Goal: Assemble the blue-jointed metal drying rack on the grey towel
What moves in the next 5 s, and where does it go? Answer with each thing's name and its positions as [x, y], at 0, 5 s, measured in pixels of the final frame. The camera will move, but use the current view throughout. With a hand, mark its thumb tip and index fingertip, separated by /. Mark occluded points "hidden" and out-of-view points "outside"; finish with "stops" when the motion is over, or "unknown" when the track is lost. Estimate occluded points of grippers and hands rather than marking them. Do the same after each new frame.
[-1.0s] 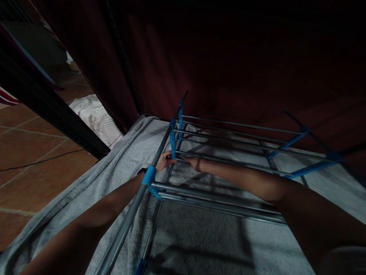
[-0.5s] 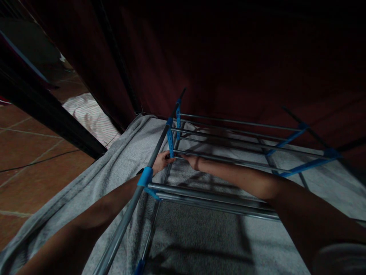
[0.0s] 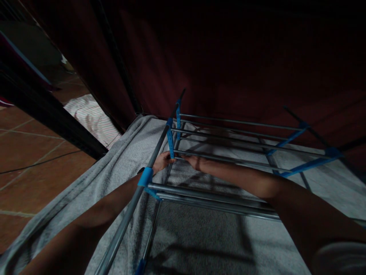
metal drying rack with blue joints: [227, 170] [226, 179]
left hand: [179, 161]/[176, 159] outside
right hand: [187, 165]/[181, 158] outside/[312, 264]

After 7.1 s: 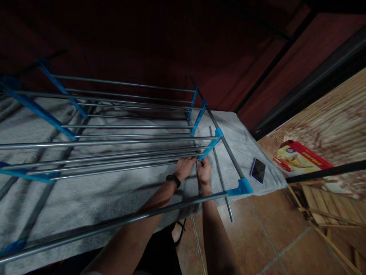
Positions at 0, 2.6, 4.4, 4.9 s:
left hand: [193, 163]/[198, 158] [193, 166]/[195, 165] outside outside/[3, 193]

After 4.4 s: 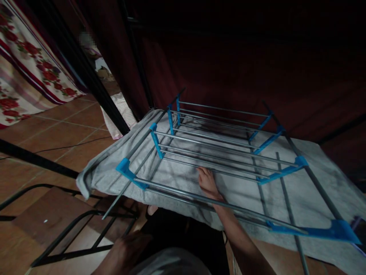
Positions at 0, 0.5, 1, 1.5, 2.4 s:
left hand: [145, 245]/[156, 238] [153, 160]/[153, 155] [161, 156]/[163, 157] [163, 157]/[164, 157] [164, 162]/[166, 156]
right hand: [201, 176]/[195, 170] [182, 166]/[180, 163] [182, 164]/[180, 161] [183, 164]/[181, 163] [184, 165]/[182, 164]

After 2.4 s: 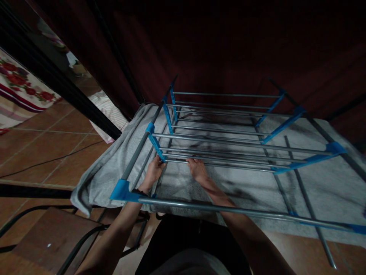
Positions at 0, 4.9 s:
right hand: [188, 164]/[186, 163] [271, 175]/[281, 173]

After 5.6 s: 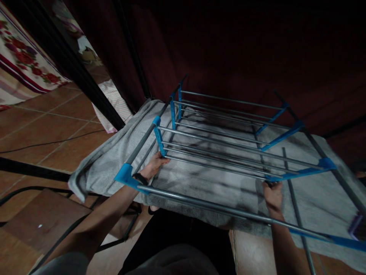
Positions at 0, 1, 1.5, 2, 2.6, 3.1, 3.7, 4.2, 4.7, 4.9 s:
right hand: [263, 183]/[275, 182] [262, 184]/[273, 181] [265, 183]/[270, 179] [255, 184]/[261, 178] [186, 164]/[182, 161] [186, 163]/[182, 161] [186, 166]/[183, 163] [187, 166]/[183, 163] stops

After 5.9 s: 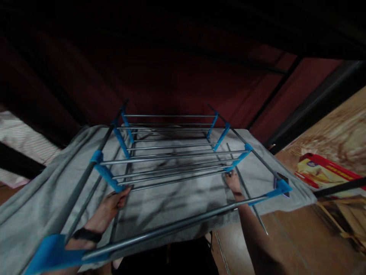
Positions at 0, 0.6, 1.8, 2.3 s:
left hand: [132, 191]/[124, 194] [126, 200]/[125, 199] [122, 194]/[124, 192] [122, 195]/[128, 190]

